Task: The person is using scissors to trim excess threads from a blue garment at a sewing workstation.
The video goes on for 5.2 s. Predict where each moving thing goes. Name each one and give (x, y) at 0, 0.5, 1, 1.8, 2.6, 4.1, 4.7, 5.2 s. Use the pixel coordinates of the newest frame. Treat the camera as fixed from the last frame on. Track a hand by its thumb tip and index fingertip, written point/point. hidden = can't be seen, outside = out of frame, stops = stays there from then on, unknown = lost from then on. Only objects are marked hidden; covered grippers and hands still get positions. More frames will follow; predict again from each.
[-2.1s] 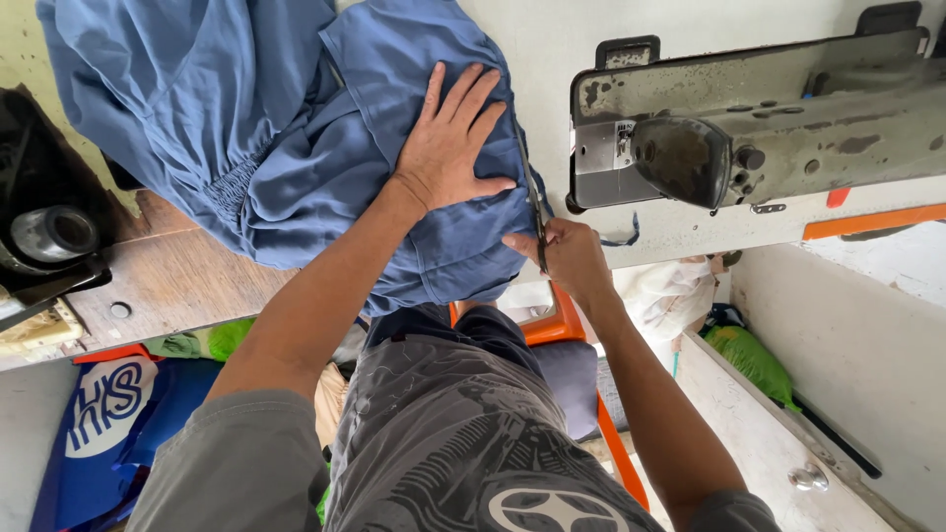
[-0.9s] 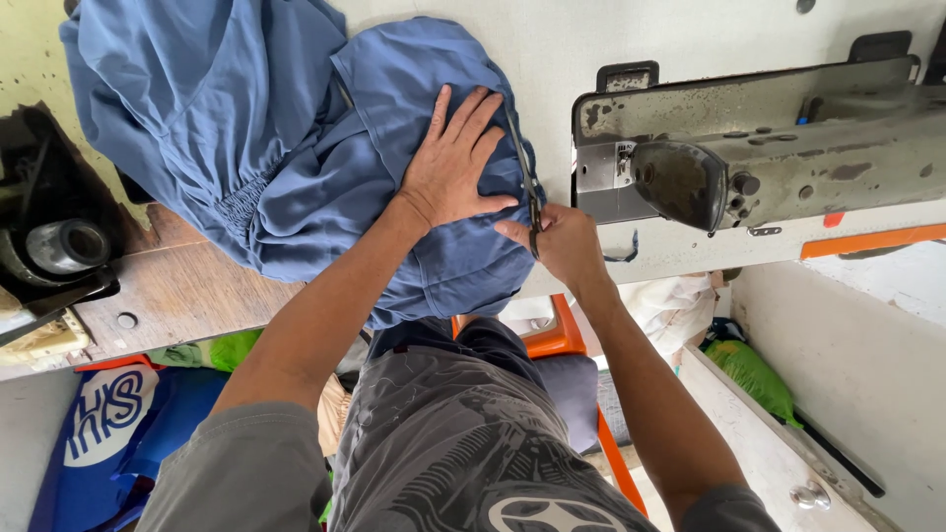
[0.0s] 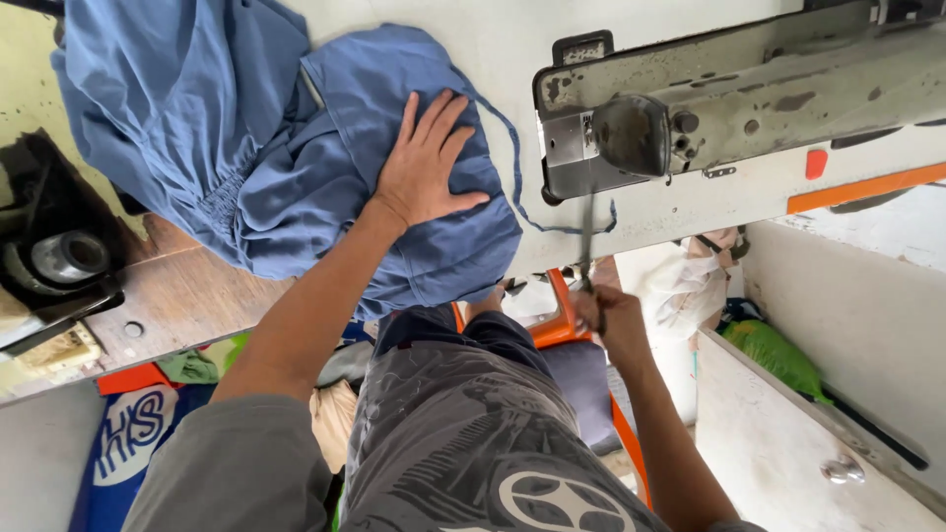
blue garment: (288, 155) (293, 147) (253, 157) (232, 189) (268, 216) (256, 144) stops
metal tailor's scissors: (585, 269) (689, 186) (701, 185) stops
left hand: (491, 195)/(471, 128) (397, 70)/(388, 45) (420, 281)/(422, 272) (144, 275)/(154, 264) (311, 252)/(309, 262) (475, 141)/(469, 96) (483, 183)/(472, 84) (481, 187)/(470, 85)
right hand: (578, 292)/(574, 298) (645, 210)/(666, 195) (479, 209)/(470, 197) (488, 266)/(476, 267) (476, 327)/(466, 323) (457, 249)/(461, 214) (673, 215)/(696, 193) (678, 222)/(698, 197)

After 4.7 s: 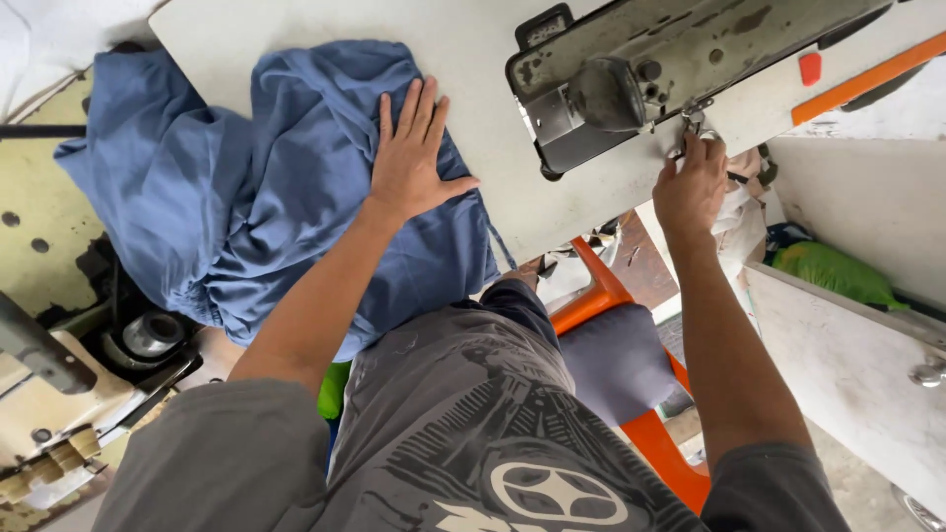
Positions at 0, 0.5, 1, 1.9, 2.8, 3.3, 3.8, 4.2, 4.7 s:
blue garment: (273, 199) (270, 204) (265, 203) (260, 202) stops
metal tailor's scissors: (693, 126) (689, 127) (605, 237) (505, 273) (499, 264) (500, 257) (497, 249) (494, 238) (480, 218)
left hand: (481, 181)/(447, 95) (480, 185)/(445, 96) (480, 184)/(445, 94) (479, 186)/(444, 96) (462, 157)/(432, 94) (465, 159)/(421, 89) (445, 140)/(422, 89) (451, 141)/(422, 87) (434, 124)/(422, 89)
right hand: (672, 161)/(689, 134) (679, 166)/(692, 136) (601, 269)/(594, 274) (495, 307)/(530, 318) (480, 296)/(527, 302) (480, 285)/(518, 296) (479, 279)/(522, 289) (477, 267)/(523, 273) (462, 252)/(516, 255)

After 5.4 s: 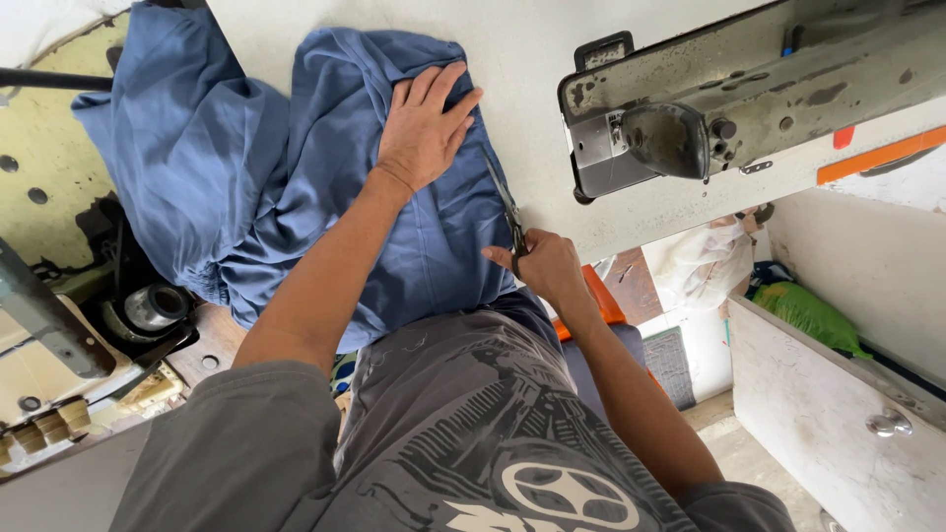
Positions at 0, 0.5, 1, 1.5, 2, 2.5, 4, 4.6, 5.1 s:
blue garment: (291, 180) (309, 174) (325, 169) (357, 166) (348, 173) (339, 183) (312, 234) (300, 230) (328, 183)
metal tailor's scissors: (511, 217) (517, 218) (548, 284) (605, 207) stops
left hand: (467, 114)/(478, 89) (466, 117)/(480, 121) (479, 142)/(476, 146) (487, 162)/(484, 167) (474, 179)/(460, 187) (449, 199)/(449, 200) (352, 246)/(354, 246) (261, 198)/(260, 201) (442, 30)/(438, 48)
right hand: (484, 249)/(535, 263) (498, 253)/(538, 262) (537, 323)/(570, 321) (578, 244)/(603, 251) (503, 240)/(510, 229) (492, 273)/(494, 275) (545, 226)/(539, 224) (448, 326)/(448, 330) (521, 222)/(523, 237)

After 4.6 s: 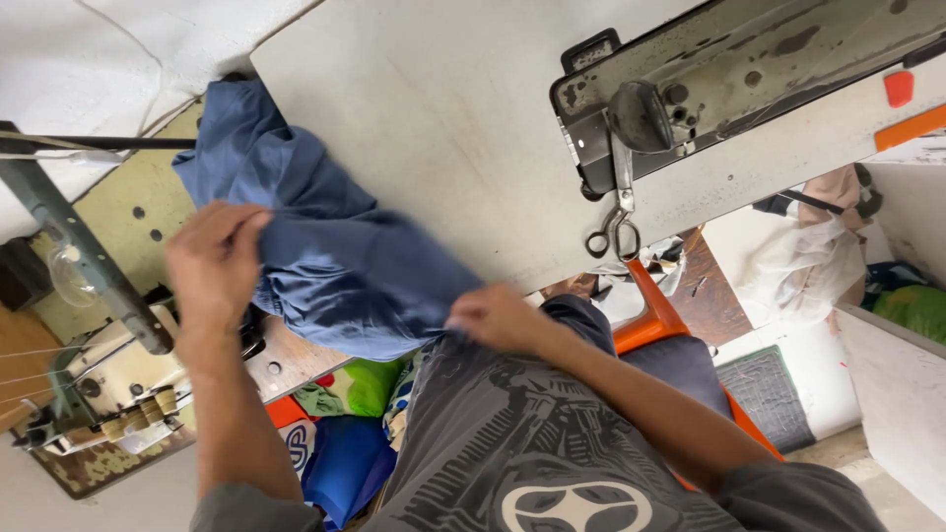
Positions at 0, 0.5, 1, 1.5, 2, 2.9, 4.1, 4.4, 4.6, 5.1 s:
blue garment: (310, 236) (349, 203) (344, 193) (339, 198) (338, 202) (334, 205) stops
metal tailor's scissors: (622, 202) (622, 202) (622, 202) (626, 200) (573, 321) (550, 290) (547, 270) (538, 243) (541, 244) (536, 230)
left hand: (275, 211)/(275, 213) (437, 62)/(436, 78) (484, 125)/(483, 113) (526, 222)/(508, 160) (524, 237)/(509, 165) (522, 239)/(507, 164) (519, 238)/(506, 165) (520, 237)/(504, 164) (521, 237)/(504, 168) (522, 236)/(500, 175)
right hand: (452, 322)/(456, 328) (527, 225)/(531, 239) (535, 227)/(554, 231) (610, 242)/(621, 221) (558, 342)/(587, 360) (527, 313)/(562, 330) (528, 299)/(546, 311) (514, 278)/(547, 291) (518, 276)/(548, 291) (509, 263)/(542, 273)

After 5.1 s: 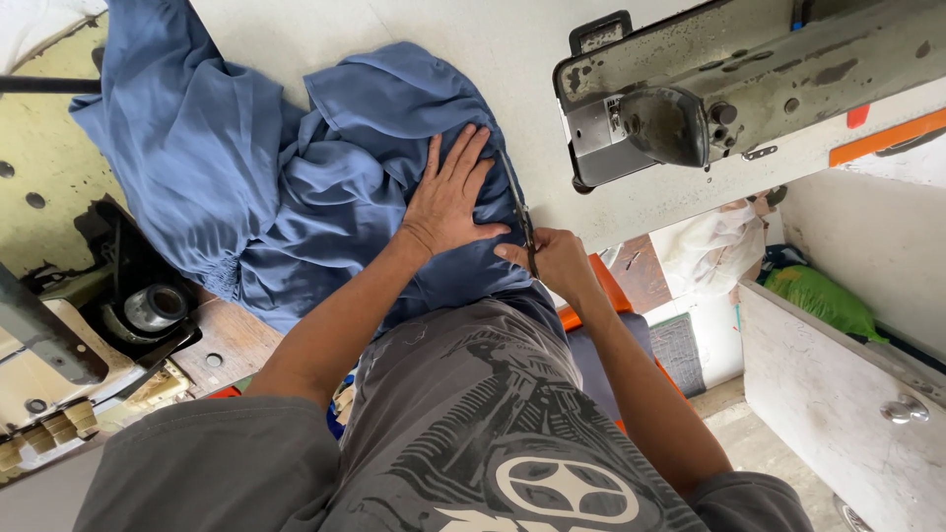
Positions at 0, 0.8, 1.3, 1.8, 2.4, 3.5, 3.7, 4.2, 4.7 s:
blue garment: (291, 180) (294, 178) (295, 179) (313, 194) (307, 206) (313, 231) (315, 230) (326, 259) (384, 313)
metal tailor's scissors: (525, 220) (524, 211) (510, 189) (594, 220) (590, 196) stops
left hand: (511, 226)/(493, 160) (514, 231)/(493, 161) (506, 217)/(492, 163) (490, 158)/(506, 122) (323, 206)/(343, 216) (400, 195)/(409, 188) (484, 246)/(492, 239) (356, 180)/(320, 212) (347, 311)/(349, 298)
right hand: (498, 256)/(530, 266) (514, 237)/(528, 247) (494, 225)/(513, 240) (571, 249)/(602, 258) (512, 290)/(525, 256) (536, 314)/(542, 302) (488, 284)/(516, 239) (534, 295)/(535, 283) (691, 330)/(693, 307)

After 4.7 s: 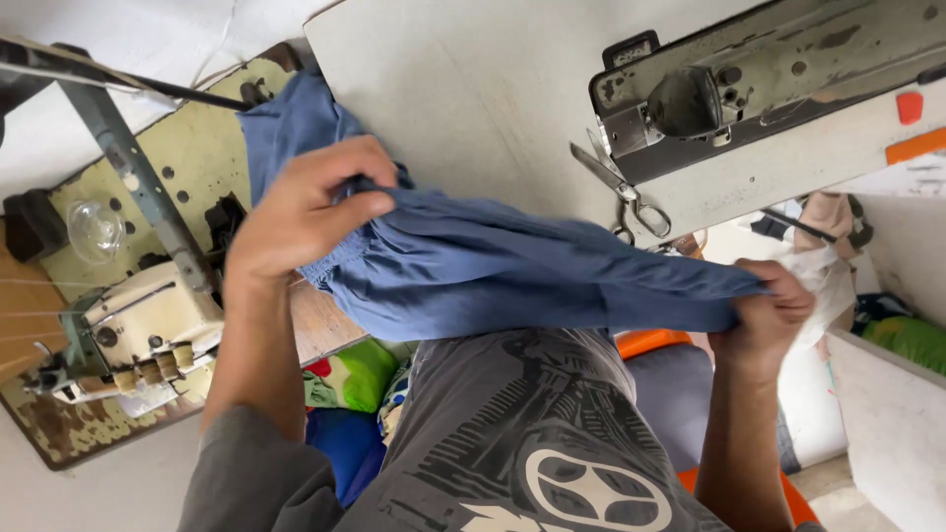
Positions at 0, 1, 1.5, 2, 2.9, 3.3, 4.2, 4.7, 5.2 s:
blue garment: (429, 244) (407, 182) (396, 173) (398, 184) (404, 184) (403, 183) (389, 188) stops
metal tailor's scissors: (625, 194) (625, 194) (625, 194) (625, 194) (625, 194) (622, 195) (582, 293) (584, 296) (579, 276)
left hand: (398, 209)/(401, 207) (470, 15)/(475, 17) (541, 143)/(550, 142) (547, 163)/(538, 167) (568, 228)/(566, 174) (567, 236)/(566, 174) (562, 242)/(562, 172) stops
right hand: (725, 296)/(724, 272) (549, 257)/(555, 241) (550, 227)/(554, 224) (558, 240)/(560, 236) (619, 260)/(631, 242) (600, 238)/(616, 214) (559, 321)/(605, 333) (561, 321)/(604, 333) (558, 304)/(598, 318)

